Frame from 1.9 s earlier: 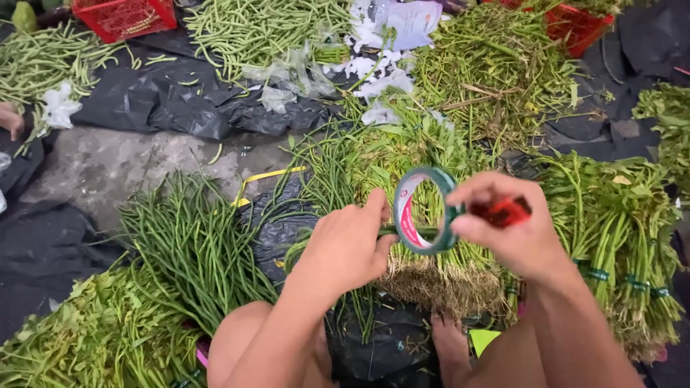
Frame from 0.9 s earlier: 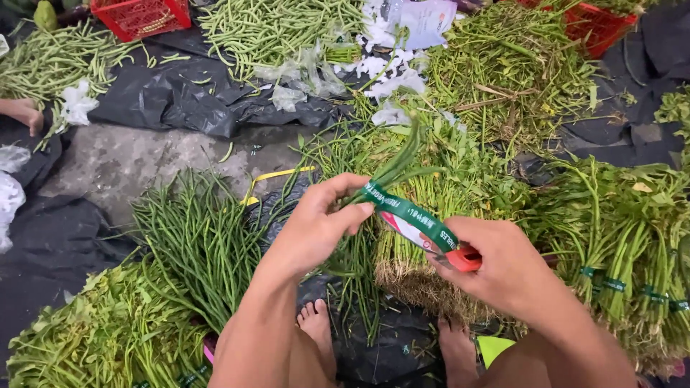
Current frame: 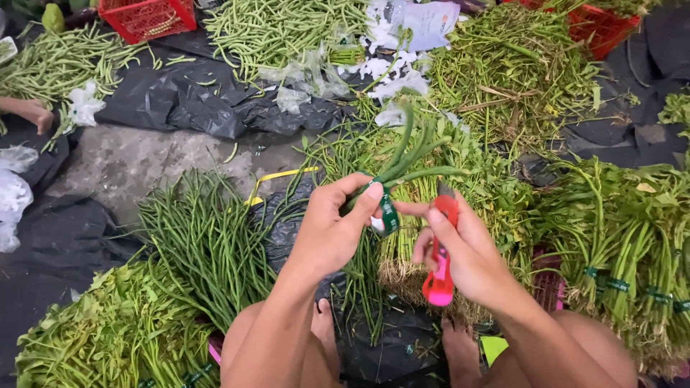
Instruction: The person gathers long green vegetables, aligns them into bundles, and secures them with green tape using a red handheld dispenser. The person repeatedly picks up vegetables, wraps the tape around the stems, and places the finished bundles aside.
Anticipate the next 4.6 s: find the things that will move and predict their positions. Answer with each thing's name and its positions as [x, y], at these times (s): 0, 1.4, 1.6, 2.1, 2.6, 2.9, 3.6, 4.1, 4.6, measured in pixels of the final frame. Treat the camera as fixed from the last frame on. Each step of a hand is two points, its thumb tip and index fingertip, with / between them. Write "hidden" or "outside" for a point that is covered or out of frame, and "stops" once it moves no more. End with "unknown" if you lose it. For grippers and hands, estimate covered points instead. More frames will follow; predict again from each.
roll of green tape: [384, 213] [387, 200] [388, 197] [393, 182] [402, 180] [408, 173] [392, 180] [411, 181] [412, 182]
red and pink box cutter: [442, 246] [429, 287] [431, 288] [434, 290] [434, 290] [430, 282] [415, 283] [423, 260] [422, 258]
taped bundle of long beans: [374, 186] [369, 214] [367, 214] [364, 207] [366, 210] [365, 209] [369, 209] [328, 183] [355, 191]
left hand: [374, 189]/[388, 202] [386, 214]/[388, 217] [384, 211]/[387, 216] [384, 209]/[384, 209] [389, 206]/[387, 211] [389, 208]/[388, 211] [393, 208]/[390, 213] [344, 181]/[347, 174] [350, 200]/[365, 175]
right hand: [434, 213]/[418, 213] [408, 224]/[386, 235] [405, 228]/[390, 260] [403, 230]/[398, 274] [404, 229]/[391, 261] [409, 223]/[390, 253] [397, 233]/[392, 269] [417, 213]/[404, 247] [419, 212]/[406, 245]

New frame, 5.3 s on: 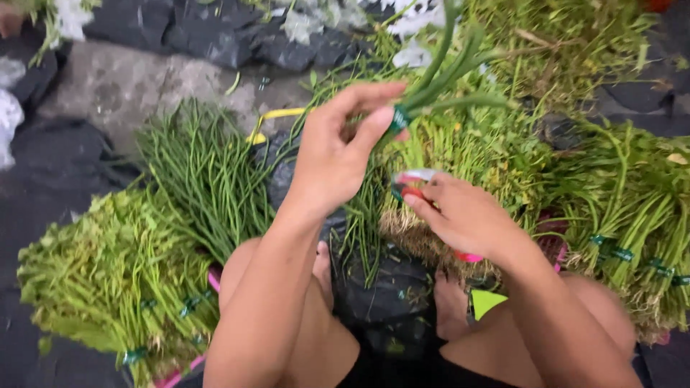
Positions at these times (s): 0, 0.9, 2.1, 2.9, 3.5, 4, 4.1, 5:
roll of green tape: [416, 182] [356, 248] stops
red and pink box cutter: [440, 226] [411, 223] [457, 189] [462, 160] [436, 165] [426, 157] [426, 158] [416, 153]
taped bundle of long beans: [398, 119] [333, 96] [421, 180] [265, 224] [222, 236] [246, 237] [247, 237] [235, 232]
left hand: [390, 116]/[404, 90] [355, 105]/[349, 76] [427, 179]/[460, 172] unknown
right hand: [409, 193]/[422, 212] [383, 202]/[399, 212] [458, 113]/[436, 142] [456, 114]/[441, 121] [414, 143]/[420, 146] [409, 145]/[417, 144] [409, 147]/[418, 145] [403, 165]/[414, 149]

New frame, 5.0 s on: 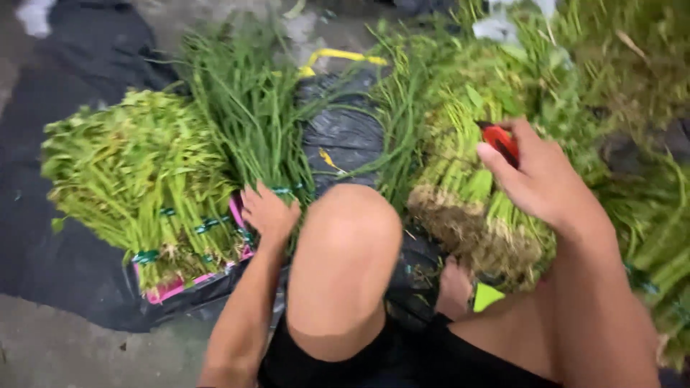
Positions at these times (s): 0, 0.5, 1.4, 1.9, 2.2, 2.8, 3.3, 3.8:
red and pink box cutter: [500, 144] [500, 159] [490, 161] [500, 159] [495, 156] [489, 150] [478, 147] [483, 177]
large bunch of long beans: [403, 135] [403, 135] [399, 137] [401, 131] [392, 143] [385, 150] [383, 163] [474, 159]
left hand: [294, 204]/[257, 186] [318, 147]/[308, 137] [395, 192]/[372, 182] [384, 178]/[373, 179] [376, 156]/[379, 159] [380, 143]/[373, 145] [377, 120]/[370, 131] [466, 95]/[458, 114]
right hand: [485, 154]/[496, 139] [483, 167]/[499, 153] [481, 171]/[495, 158] [489, 169]/[505, 165] [485, 168]/[497, 157] [478, 162]/[487, 138] [466, 157]/[477, 137] [453, 169]/[453, 151]

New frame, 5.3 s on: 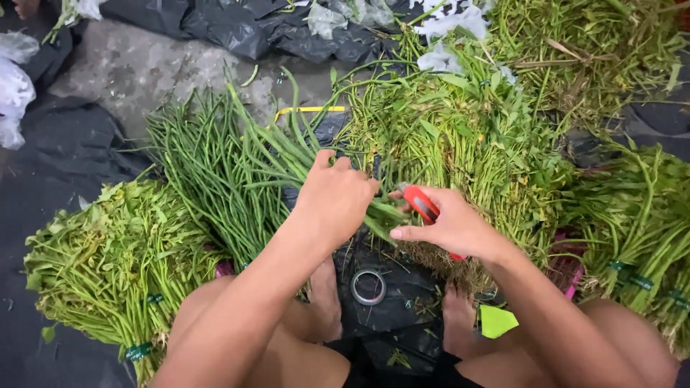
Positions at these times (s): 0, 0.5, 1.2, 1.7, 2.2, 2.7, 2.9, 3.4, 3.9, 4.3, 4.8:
red and pink box cutter: [428, 212] [484, 197] [559, 173] [503, 151] [454, 207] [450, 202] [461, 193] [544, 185] [629, 172] [658, 192] [674, 201]
large bunch of long beans: [318, 178] [323, 161] [424, 185] [462, 200] stops
small bunch of long beans: hidden hidden hidden hidden hidden hidden [429, 183] [469, 181] [499, 135] [496, 142] [490, 190]
left hand: [352, 192]/[362, 195] [311, 180]/[316, 163] [413, 152]/[404, 171] [439, 85]/[434, 85] [487, 159]/[476, 147] [444, 155]/[420, 129] [431, 160]/[411, 135] [420, 188]/[406, 190] [416, 179]/[405, 170] [447, 182]/[412, 133] [465, 161]/[446, 178]
right hand: [391, 233]/[398, 199] [452, 175]/[448, 159] [548, 137]/[541, 125] [484, 167]/[494, 153] [450, 219]/[449, 203] [449, 209]/[457, 208] [460, 201]/[468, 203] [524, 193]/[537, 212] [579, 163]/[570, 164] [598, 165]/[594, 161] [624, 177]/[620, 179]

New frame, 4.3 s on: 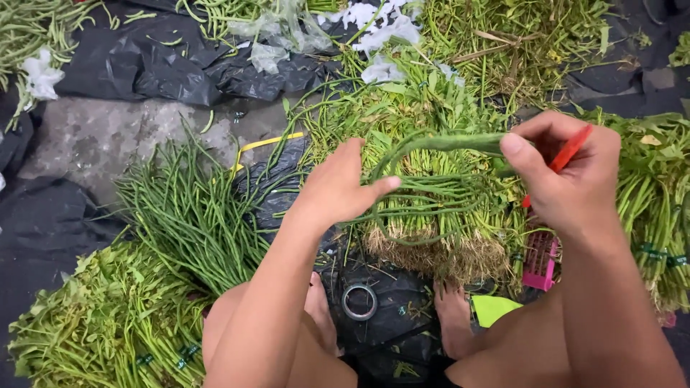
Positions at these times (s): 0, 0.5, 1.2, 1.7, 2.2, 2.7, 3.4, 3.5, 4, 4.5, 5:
red and pink box cutter: [563, 160] [573, 165] [594, 126] [638, 117] [559, 142] [527, 141] [445, 166] [446, 164] [403, 199] [446, 172] [469, 165]
small bunch of long beans: [420, 142] [429, 186] [406, 161] [358, 200] [350, 161] [405, 183] [416, 169] [415, 173] [339, 168] [330, 158] [361, 186]
left hand: [394, 185]/[357, 147] [406, 164]/[397, 182] [377, 152]/[385, 171] [343, 131]/[350, 138] [354, 125]/[376, 134] [410, 158]/[423, 178] [421, 221]/[418, 191] [425, 221]/[410, 185] [291, 103]/[318, 103] [352, 129]/[352, 124] [405, 186]/[410, 169]
right hand: [509, 145]/[506, 143] [528, 152]/[528, 154] [577, 82]/[572, 89] [620, 70]/[637, 68] [501, 135]/[509, 129] [458, 131]/[497, 113] [412, 168]/[421, 181] [410, 165]/[405, 171] [379, 220]/[382, 236] [410, 171]/[399, 165] [432, 155]/[421, 145]

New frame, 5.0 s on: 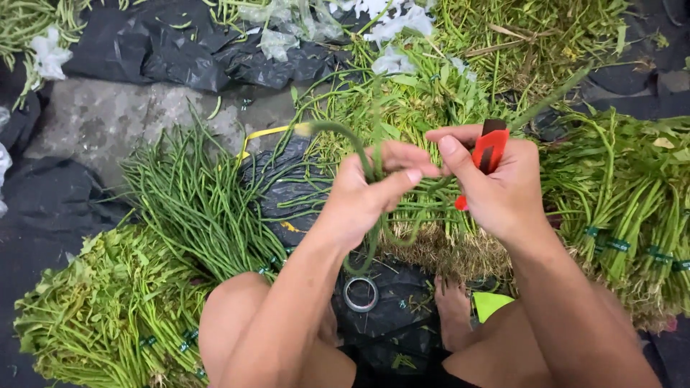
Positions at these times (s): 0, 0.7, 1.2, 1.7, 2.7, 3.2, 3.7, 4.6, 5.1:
red and pink box cutter: [484, 160] [477, 156] [479, 141] [446, 165] [415, 185] [402, 193] [425, 183] [434, 169] [523, 154]
small bunch of long beans: [372, 178] [398, 185] [390, 181] [411, 182] [379, 165] [376, 158] [251, 100] [179, 93] [280, 100]
single long green bean: hidden hidden hidden hidden hidden hidden hidden [405, 185] [476, 162]
left hand: [417, 179]/[423, 161] [421, 173]/[435, 201] [413, 173]/[415, 206] [417, 188]/[412, 219] [371, 144]/[396, 149] [364, 135]/[387, 150] [232, 82]/[267, 90] [157, 92]/[197, 93] [272, 93]/[309, 108]
right hand: [446, 148]/[435, 137] [436, 145]/[435, 170] [451, 128]/[454, 155] [421, 156]/[437, 191] [393, 201]/[395, 127] [386, 207]/[378, 137] [420, 191]/[420, 186] [423, 180]/[422, 175] [488, 138]/[484, 121]

